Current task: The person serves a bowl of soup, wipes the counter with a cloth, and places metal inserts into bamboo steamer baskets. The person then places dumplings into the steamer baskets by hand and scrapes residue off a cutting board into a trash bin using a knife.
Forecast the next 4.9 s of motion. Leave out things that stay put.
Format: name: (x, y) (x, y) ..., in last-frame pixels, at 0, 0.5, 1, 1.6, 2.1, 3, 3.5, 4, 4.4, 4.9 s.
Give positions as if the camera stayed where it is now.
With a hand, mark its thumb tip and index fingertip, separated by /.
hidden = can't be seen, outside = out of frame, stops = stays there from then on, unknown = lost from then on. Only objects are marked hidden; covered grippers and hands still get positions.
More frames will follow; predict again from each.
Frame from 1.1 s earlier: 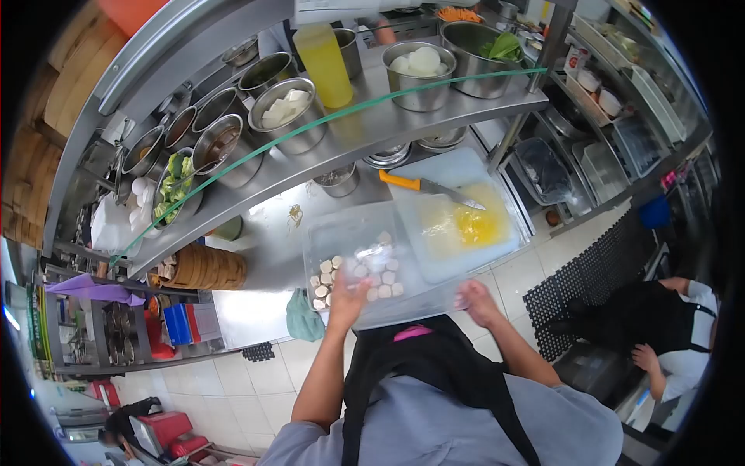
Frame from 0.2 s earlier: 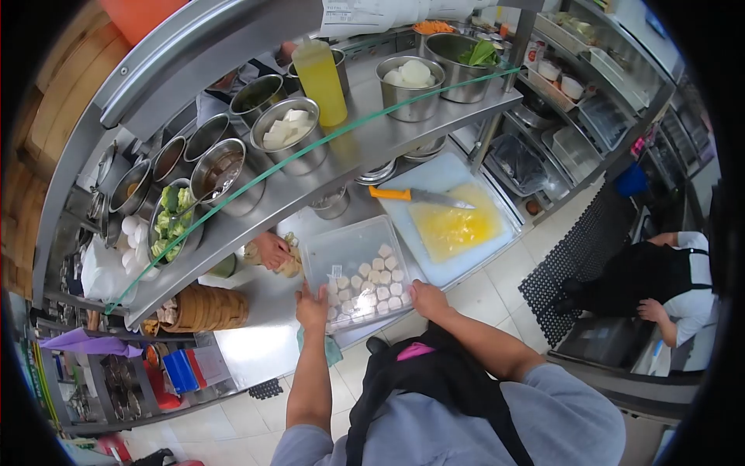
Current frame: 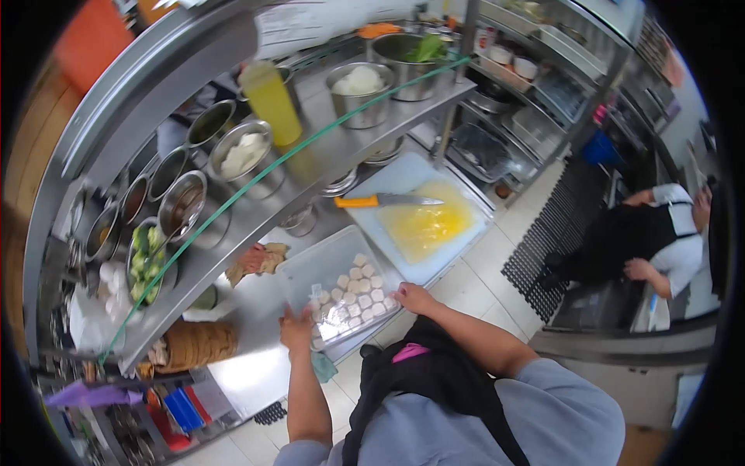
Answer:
knife with orange handle: (388, 200) (388, 200) (401, 197) (419, 248) (520, 160) (510, 156) (498, 153) (474, 163) (469, 153) (465, 158)
small yellow cutting board: (427, 220) (427, 220) (424, 226) (463, 222) (538, 123) (524, 131) (529, 127) (533, 140) stops
left hand: (309, 309)/(285, 307) (359, 230)/(357, 213) (382, 211)/(376, 201) (430, 277)/(430, 287) (522, 171)/(515, 180) (511, 149)/(507, 159) (501, 152)/(497, 161) (476, 157)/(476, 167) (473, 148)/(470, 157) (467, 166)/(466, 158)
right hand: (394, 292)/(402, 295) (469, 196)/(471, 196) (444, 175)/(448, 181) (499, 185)/(494, 195) (567, 125)/(562, 130) (546, 128)/(536, 127) (552, 126)/(544, 126) (556, 138)/(553, 142) stops

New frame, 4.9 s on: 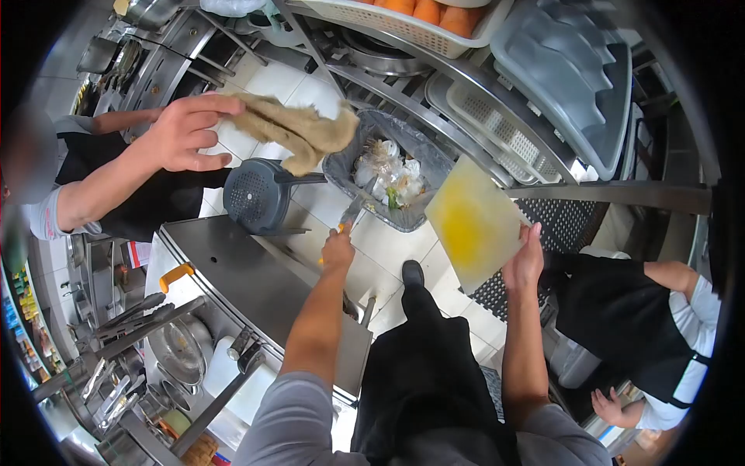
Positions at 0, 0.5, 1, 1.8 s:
knife with orange handle: (349, 217) (370, 231) (359, 255) (398, 257)
small yellow cutting board: (475, 223) (468, 214) (464, 222) (462, 200)
left hand: (348, 244)/(348, 223) (362, 239)/(367, 247) (351, 269)/(349, 265) (382, 304)/(386, 287)
right hand: (538, 223)/(523, 238) (529, 209)/(513, 222) (523, 218)/(501, 216) (546, 202)/(528, 217)

